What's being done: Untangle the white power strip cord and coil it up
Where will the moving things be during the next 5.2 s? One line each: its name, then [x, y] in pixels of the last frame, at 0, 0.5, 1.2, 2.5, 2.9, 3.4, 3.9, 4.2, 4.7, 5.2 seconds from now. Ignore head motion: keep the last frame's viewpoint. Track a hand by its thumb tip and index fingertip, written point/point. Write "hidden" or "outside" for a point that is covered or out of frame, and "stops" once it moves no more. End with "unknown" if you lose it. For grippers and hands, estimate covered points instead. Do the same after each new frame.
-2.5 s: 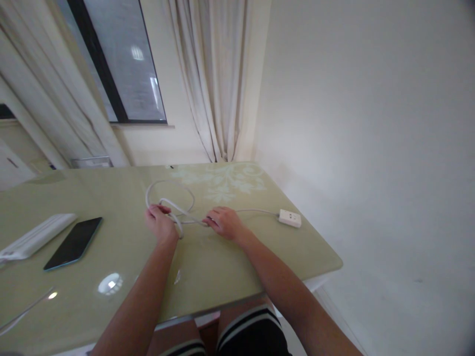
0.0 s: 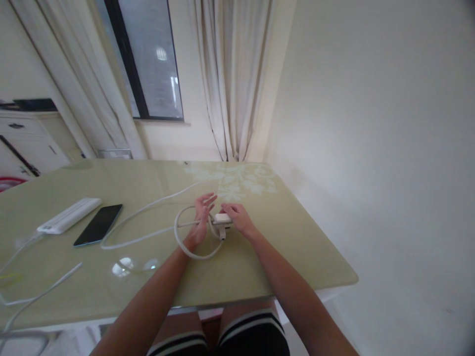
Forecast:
small white power strip with cord and plug: [222, 220] [225, 219] [222, 221] [223, 213] [222, 216] [217, 231] [171, 224] [164, 224] stops
left hand: [206, 206]/[211, 197] [215, 207]/[216, 199] [214, 205]/[214, 215] [219, 208]/[218, 206] [230, 221]/[227, 209] [224, 226]/[225, 225] [184, 210]/[180, 210] [207, 211]/[204, 216] [211, 202]/[210, 203] [217, 206]/[220, 204]
right hand: [222, 204]/[221, 215] [224, 205]/[222, 209] [221, 208]/[220, 212] [235, 195]/[223, 205] [225, 202]/[221, 204] [279, 189]/[272, 194] [290, 192]/[287, 196] [285, 189]/[282, 189] [238, 200]/[235, 201] [243, 194]/[243, 192]

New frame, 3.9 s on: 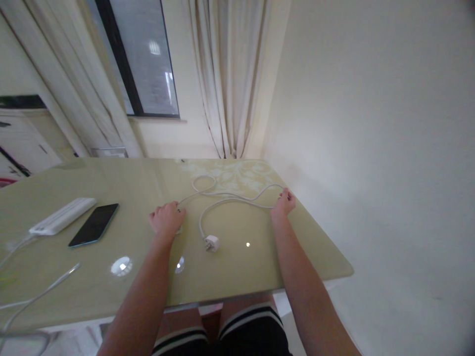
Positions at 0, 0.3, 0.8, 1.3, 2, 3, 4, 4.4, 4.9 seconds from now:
small white power strip with cord and plug: [169, 222] [162, 222] [163, 223] [163, 221] [136, 225] [147, 230] [160, 186] [196, 219] [193, 224]
left hand: [182, 208]/[178, 208] [205, 209]/[202, 213] [209, 200]/[208, 201] [215, 203]/[218, 201] [173, 185]/[175, 186] [144, 176]/[149, 175] [119, 167]/[119, 159] [168, 192]/[173, 186] [169, 202]/[158, 187]
right hand: [288, 188]/[285, 192] [282, 185]/[280, 185] [236, 197]/[233, 197] [241, 191]/[241, 189] [408, 117]/[364, 138] [324, 147]/[306, 140] [266, 145]/[272, 148] [230, 201]/[229, 204] [215, 219]/[218, 220]

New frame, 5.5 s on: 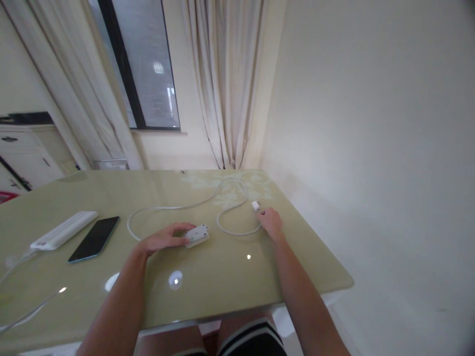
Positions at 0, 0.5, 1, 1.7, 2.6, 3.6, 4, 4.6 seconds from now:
small white power strip with cord and plug: [196, 235] [189, 197] [226, 158] [231, 161] [234, 156] [195, 198] [199, 209] [204, 208]
left hand: [189, 242]/[195, 230] [190, 206]/[184, 202] [218, 172]/[217, 163] [220, 172]/[220, 188] [220, 179]/[216, 174] [204, 169]/[194, 171] [188, 168]/[191, 168] [205, 171]/[206, 170]
right hand: [259, 214]/[261, 215] [299, 156]/[305, 151] [216, 176]/[216, 173] [215, 169]/[216, 171] unknown

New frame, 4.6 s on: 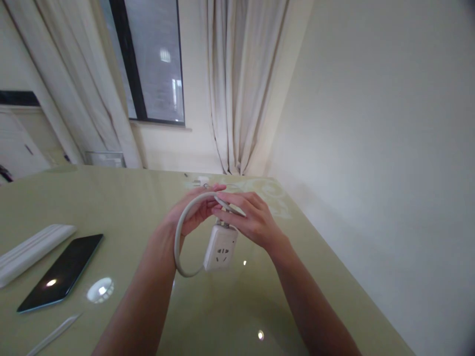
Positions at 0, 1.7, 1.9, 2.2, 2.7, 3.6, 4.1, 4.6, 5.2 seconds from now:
small white power strip with cord and plug: [220, 247] hidden outside outside [229, 186] [210, 182] [188, 178] [186, 176] [189, 172]

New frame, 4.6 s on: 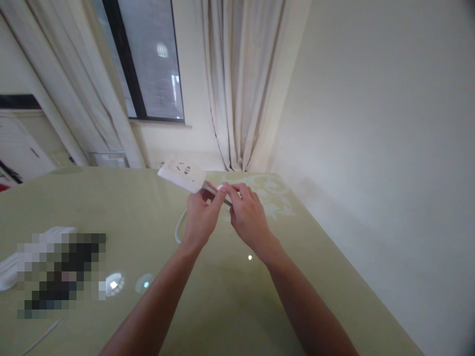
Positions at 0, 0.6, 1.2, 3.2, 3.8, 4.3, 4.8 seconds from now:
small white power strip with cord and plug: [182, 175] [183, 171] [198, 180] [55, 157] [87, 117] [230, 141] [263, 181]
right hand: [235, 202]/[222, 186] [222, 214]/[208, 211] [246, 213]/[236, 194] [351, 144]/[346, 157] [244, 166]/[241, 172] [222, 193]/[216, 192] [221, 194]/[218, 195]

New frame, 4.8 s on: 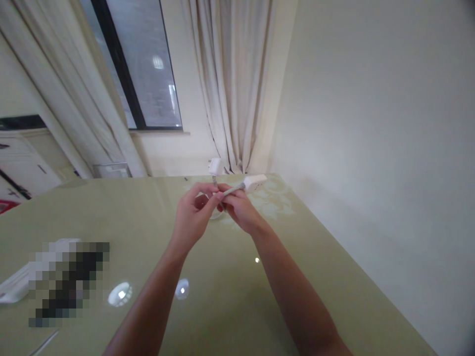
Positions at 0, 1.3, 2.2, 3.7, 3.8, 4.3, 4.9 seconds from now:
small white power strip with cord and plug: [255, 182] [210, 201] [241, 190] [271, 165] [277, 166] [278, 158] [287, 156]
left hand: [224, 195]/[219, 193] [206, 185]/[204, 191] [162, 184]/[162, 188] [207, 192]/[212, 198] [201, 189]/[205, 195] [230, 219]/[216, 212] [224, 225]/[212, 218]
right hand: [215, 198]/[213, 199] [217, 201]/[208, 192] [216, 192]/[216, 193] [256, 166]/[256, 177] [261, 167]/[261, 176] [258, 162]/[257, 172] [265, 161]/[262, 170]

